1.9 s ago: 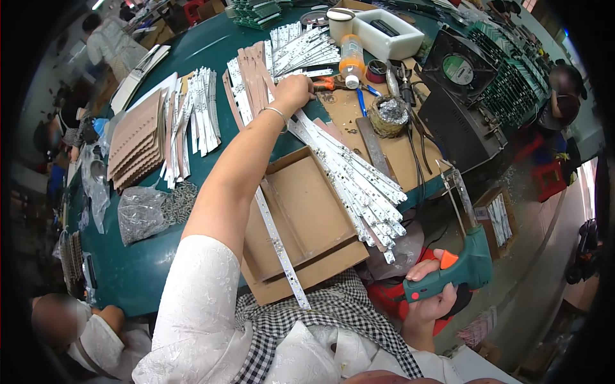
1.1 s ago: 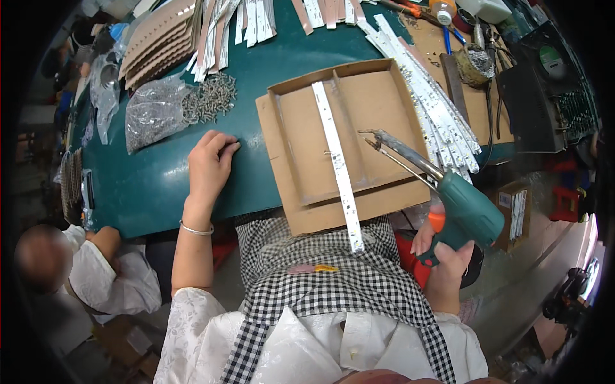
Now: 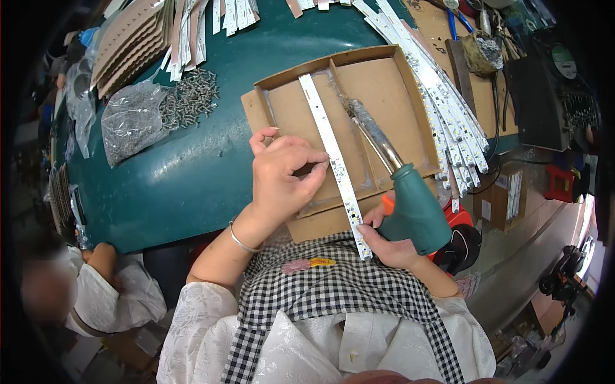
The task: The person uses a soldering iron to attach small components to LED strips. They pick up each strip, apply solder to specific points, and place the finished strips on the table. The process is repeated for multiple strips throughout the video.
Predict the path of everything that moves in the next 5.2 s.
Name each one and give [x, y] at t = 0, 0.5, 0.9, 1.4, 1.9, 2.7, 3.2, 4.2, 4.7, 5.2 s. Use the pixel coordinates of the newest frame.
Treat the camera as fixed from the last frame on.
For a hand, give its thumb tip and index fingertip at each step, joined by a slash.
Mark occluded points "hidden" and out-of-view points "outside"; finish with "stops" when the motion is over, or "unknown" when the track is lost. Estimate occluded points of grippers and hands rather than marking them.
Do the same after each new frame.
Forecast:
green soldering gun: [413, 197] [427, 196] [451, 216] [447, 212] [449, 207] [453, 204] [458, 204] [475, 201] [557, 187] [535, 131]
right hand: [360, 229]/[376, 194] [381, 233]/[398, 188] [428, 260]/[426, 210] [427, 258]/[424, 216] [427, 253]/[427, 214] [431, 251]/[432, 212] [435, 251]/[436, 214] [454, 250]/[451, 199] [550, 209]/[537, 170] [537, 138]/[523, 124]

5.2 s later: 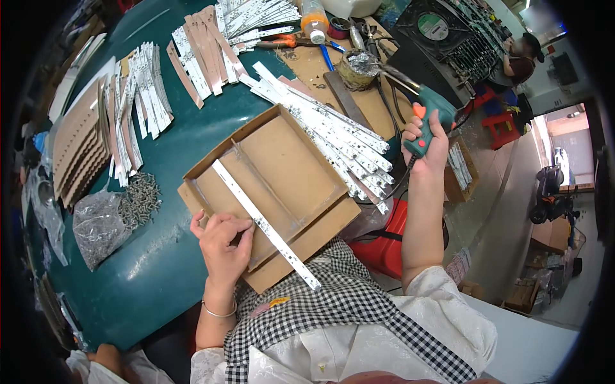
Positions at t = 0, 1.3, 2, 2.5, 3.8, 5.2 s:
green soldering gun: [432, 106] [341, 109] [445, 165] [344, 215] [313, 194] [363, 182]
white LED strip: [263, 225] [224, 249] [148, 290] [113, 308] stops
white LED strip: hidden hidden [332, 157] [275, 211] [265, 226] [265, 226]
small metal component: [255, 223] [218, 232] hidden hidden hidden hidden
left hand: [249, 228]/[247, 227] [270, 288]/[277, 270] [164, 306]/[164, 295] [180, 234]/[172, 232] [278, 246]/[276, 241] [170, 202]/[164, 200]
right hand: [436, 112]/[419, 107] [349, 138]/[353, 106] [402, 223]/[414, 169] [327, 253]/[331, 234] [296, 238]/[297, 220] [332, 232]/[338, 190]

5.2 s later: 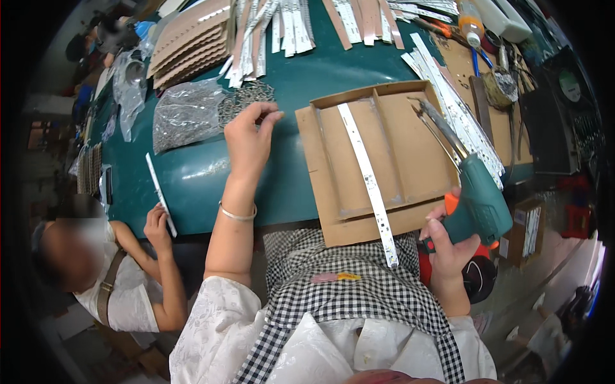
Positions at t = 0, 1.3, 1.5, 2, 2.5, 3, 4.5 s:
green soldering gun: [480, 190] [437, 171] [427, 178] [417, 178] [424, 178] [418, 183] [464, 227]
small metal component: hidden [387, 206] [386, 209] [385, 210] [365, 176] [365, 177] [368, 179]
left hand: [285, 118]/[281, 112] [377, 212]/[380, 205] [381, 213]/[383, 204] [375, 216]/[382, 210] [355, 181]/[359, 175] [355, 181]/[360, 177] [356, 184]/[361, 182]
right hand: [432, 221]/[455, 185] [396, 209]/[404, 191] [390, 212]/[402, 190] [388, 214]/[398, 191] [394, 209]/[403, 184] [386, 216]/[392, 195] [437, 262]/[445, 230]

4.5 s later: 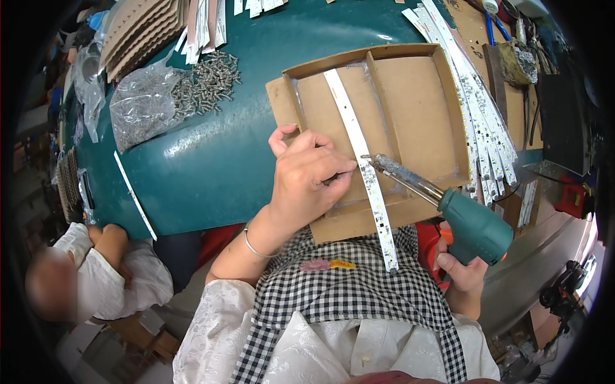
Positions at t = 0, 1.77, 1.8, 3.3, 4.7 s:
green soldering gun: [469, 221] [482, 219] [487, 218] [568, 145] [530, 107]
small metal component: [358, 163] [355, 166] [356, 167] [359, 164] [361, 180]
left hand: [344, 169]/[349, 168] [346, 170]/[349, 169] [346, 171]/[349, 169] [339, 161]/[342, 159] [373, 251]/[402, 238]
right hand: [437, 258]/[447, 222] [446, 260]/[458, 218] [451, 260]/[462, 216] [554, 148]/[552, 134] [520, 136]/[537, 114]

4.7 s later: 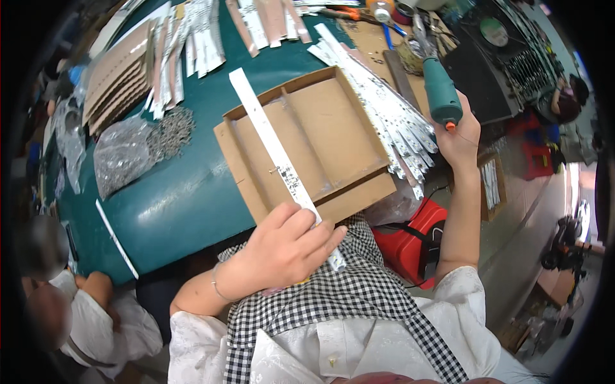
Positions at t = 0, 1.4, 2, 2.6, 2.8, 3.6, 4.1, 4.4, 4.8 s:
green soldering gun: [439, 86] [442, 186] [408, 189] [410, 176] [412, 172] [355, 155] [354, 153] [347, 150] [358, 157]
white LED strip: [285, 170] [134, 237] stops
white LED strip: hidden [316, 164] [306, 176] stops
small metal component: [274, 171] [119, 232] hidden hidden hidden hidden hidden hidden hidden
small metal component: hidden hidden hidden [207, 166] [209, 161] [312, 193] [323, 194] [326, 190] [324, 196]
left hand: [317, 246]/[338, 226] [181, 156]/[178, 150] [181, 157]/[177, 152] [201, 167]/[193, 162] [206, 162]/[198, 157] [309, 199]/[303, 187] [319, 200]/[316, 189] [317, 199]/[322, 191] [312, 203]/[315, 195]
right hand: [439, 116]/[446, 89] [386, 209]/[409, 181] [363, 222]/[376, 186] [366, 213]/[380, 174] [365, 209]/[378, 168] [330, 195]/[330, 178] [328, 200]/[328, 174] [331, 189]/[330, 168] [329, 206]/[331, 177]

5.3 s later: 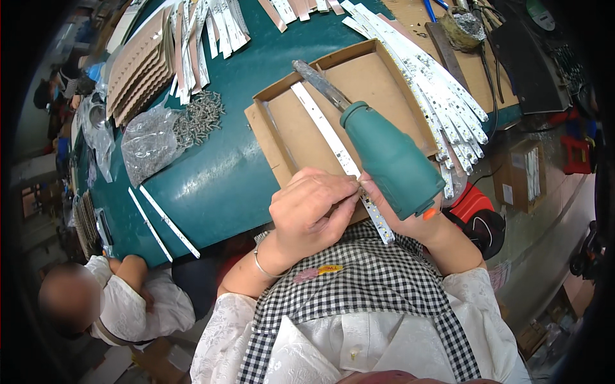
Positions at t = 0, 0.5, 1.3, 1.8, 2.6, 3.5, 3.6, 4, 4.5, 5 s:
green soldering gun: [384, 152] [398, 148] [402, 142] [458, 185] [457, 174] [456, 173] [456, 175] [469, 168] [515, 167] [537, 94]
small metal component: [359, 184] [334, 154] [337, 155] [338, 156] [340, 155] [339, 155] [339, 155] [339, 154] [335, 159] [332, 156]
left hand: [354, 192]/[355, 187] [325, 158]/[327, 155] [328, 158]/[329, 159] stops
right hand: [369, 197]/[372, 151] [379, 181]/[379, 162] [379, 181]/[381, 158] [434, 230]/[440, 193] [440, 221]/[440, 187] [437, 221]/[439, 188] [436, 229]/[437, 190] [447, 222]/[448, 178] [492, 214]/[489, 162] [533, 102]/[519, 87]

